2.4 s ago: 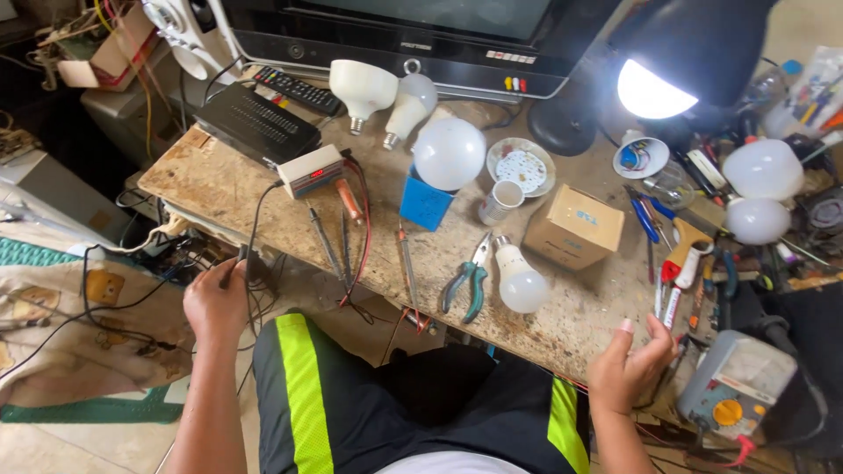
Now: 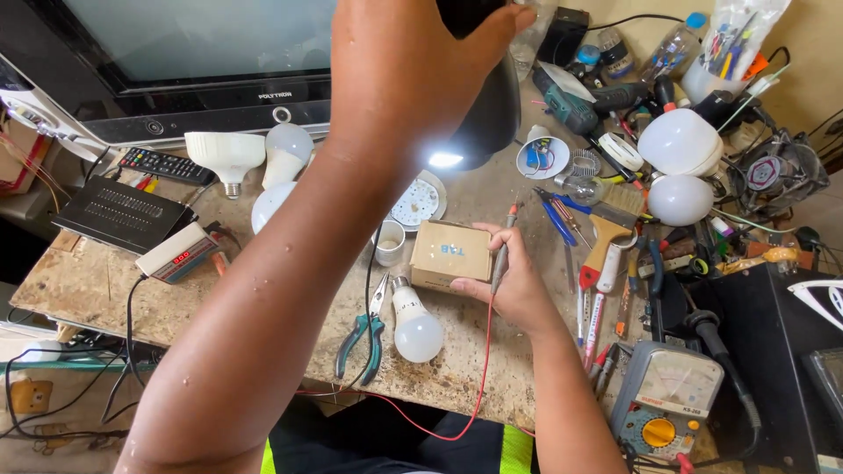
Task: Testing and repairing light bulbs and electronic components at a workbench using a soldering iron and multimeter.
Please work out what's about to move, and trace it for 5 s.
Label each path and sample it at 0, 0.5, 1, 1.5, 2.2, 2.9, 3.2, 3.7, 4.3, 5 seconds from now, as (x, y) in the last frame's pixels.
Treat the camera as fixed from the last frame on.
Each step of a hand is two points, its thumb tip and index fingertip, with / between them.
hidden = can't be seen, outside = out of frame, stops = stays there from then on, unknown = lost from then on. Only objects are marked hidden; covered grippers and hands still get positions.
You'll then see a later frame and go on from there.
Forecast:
black desk lamp: (477, 92) (466, 83) (459, 83) (437, 116) stops
small brown cardboard box: (452, 257) (450, 257) (479, 239) (483, 192) (475, 191) (475, 191) (475, 191) (475, 191) (480, 192) (438, 325)
white LED bulb with handwriting: (414, 324) (414, 324) (414, 324) (414, 324) (467, 280) (490, 263) stops
black test probe: hidden hidden hidden (228, 183) (358, 336) (473, 336) (479, 326) (420, 329) (395, 341) (357, 367)
red-tipped test probe: (503, 248) (501, 253) (530, 243) (530, 185) (513, 296) (516, 373) (521, 367) (542, 363) (535, 172) (509, 338)
left hand: (515, 8)/outside (517, 80)/(424, 40) (511, 86)/(420, 22) (271, 241)/(232, 168) (375, 373)/(373, 349) (465, 348)/(474, 318) (476, 351)/(490, 326) (420, 358)/(435, 336) (387, 368)/(408, 333) (354, 363)/(368, 344)
right hand: (456, 283)/(494, 253) (453, 283)/(490, 257) (477, 266)/(517, 241) (483, 197)/(518, 178) (460, 315)/(484, 300) (460, 386)/(484, 380) (470, 374)/(491, 369) (498, 355)/(497, 346) (481, 204)/(522, 176) (438, 368)/(483, 340)

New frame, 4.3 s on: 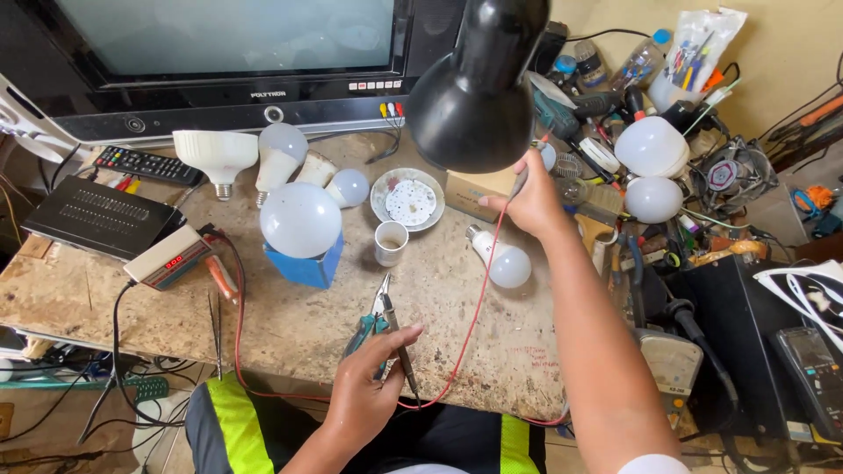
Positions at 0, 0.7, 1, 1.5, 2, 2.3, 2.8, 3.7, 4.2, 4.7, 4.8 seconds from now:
small brown cardboard box: (479, 192) (448, 320) stops
black test probe: (398, 340) (370, 360) (383, 359) (387, 367) (387, 367) (389, 367) (396, 366) (397, 365) (398, 363) stops
red-tipped test probe: (524, 174) (505, 328) (519, 329) (519, 359) (510, 367) (511, 366) (510, 364) stops
left hand: (399, 365)/(421, 329) (377, 360)/(389, 341) (408, 353)/(402, 339) (410, 357)/(405, 347) (410, 358)/(406, 349) (412, 355)/(409, 346) (417, 355)/(413, 343) (418, 356)/(417, 340) stops
right hand: (481, 203)/(518, 177) (450, 362)/(493, 332) (459, 369)/(492, 327) (490, 351)/(495, 332) (479, 353)/(476, 342) (480, 354)/(477, 341) (481, 354)/(479, 341) (476, 356)/(474, 339) (476, 354)/(473, 338) (484, 348)/(483, 336) (484, 352)/(482, 332)

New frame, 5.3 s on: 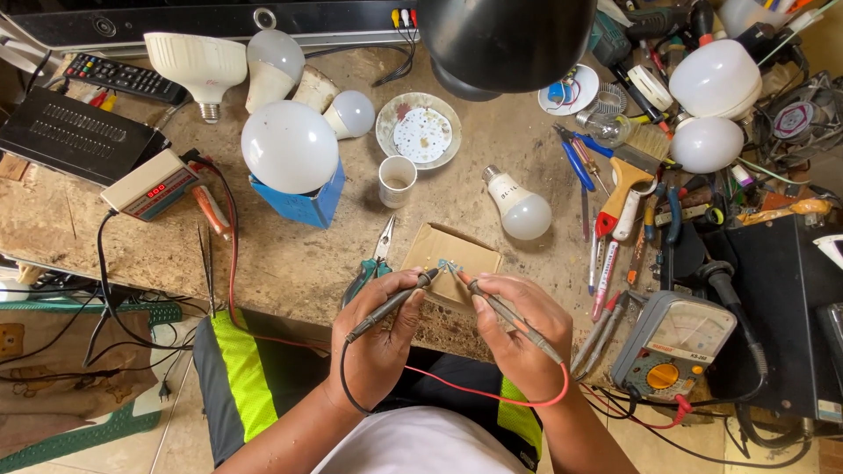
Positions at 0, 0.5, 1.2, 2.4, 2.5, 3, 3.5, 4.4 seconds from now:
black test probe: (393, 304) (393, 303) (393, 302) (396, 299) (397, 300) (392, 300) (361, 308) (366, 304)
left hand: (418, 296)/(415, 280) (418, 294)/(414, 279) (418, 293)/(415, 278) (421, 289)/(419, 275) (421, 289)/(418, 274) (418, 290)/(415, 277) (386, 296)/(382, 285) (391, 294)/(387, 283)
right hand: (480, 299)/(479, 285) (483, 303)/(481, 286) (486, 307)/(484, 285) (482, 296)/(480, 282) (482, 296)/(481, 282) (485, 302)/(486, 283) (469, 306)/(467, 298) (462, 301)/(462, 291)

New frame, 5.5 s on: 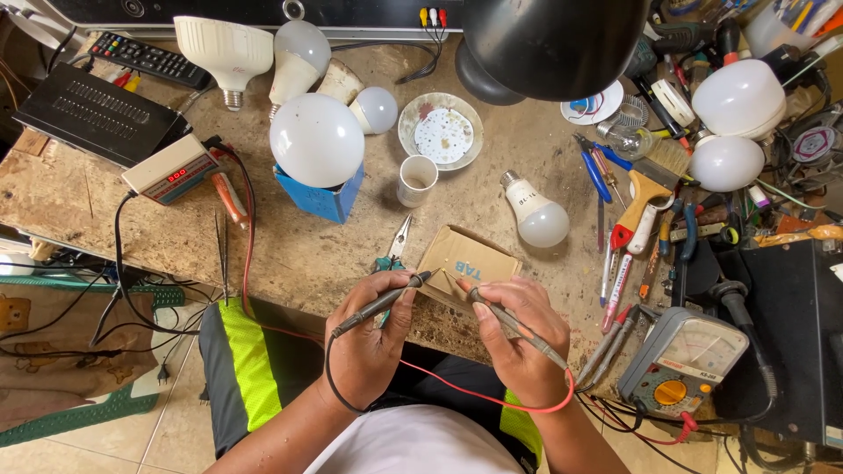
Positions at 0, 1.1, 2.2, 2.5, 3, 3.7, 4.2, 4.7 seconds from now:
black test probe: (382, 302) (369, 294) (367, 296) (365, 297) (365, 296) (368, 297) (381, 307) (387, 311)
red-tipped test probe: (514, 323) (498, 276) (486, 277) (466, 284) (472, 280) (496, 285) (520, 338) (520, 336)
left hand: (407, 294)/(406, 280) (392, 288)/(393, 279) (389, 289)/(390, 279) (387, 289)/(388, 280) (388, 289)/(390, 281) (387, 289)/(390, 281) (406, 298)/(404, 286) (413, 303)/(411, 293)
right hand: (483, 307)/(480, 296) (471, 274)/(469, 257) (454, 273)/(467, 283) (443, 272)/(440, 273) (451, 269)/(461, 296) (459, 289)/(472, 292) (488, 314)/(490, 300) (485, 313)/(483, 302)

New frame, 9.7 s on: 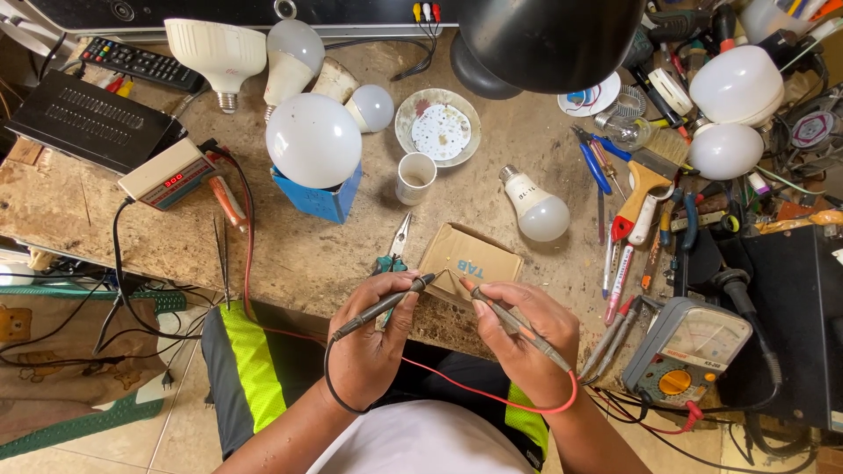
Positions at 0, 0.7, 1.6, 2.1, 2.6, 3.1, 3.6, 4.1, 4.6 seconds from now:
black test probe: (386, 305) (384, 303) (385, 300) (385, 300) (386, 298) (386, 300) (385, 298) (383, 290) (385, 288)

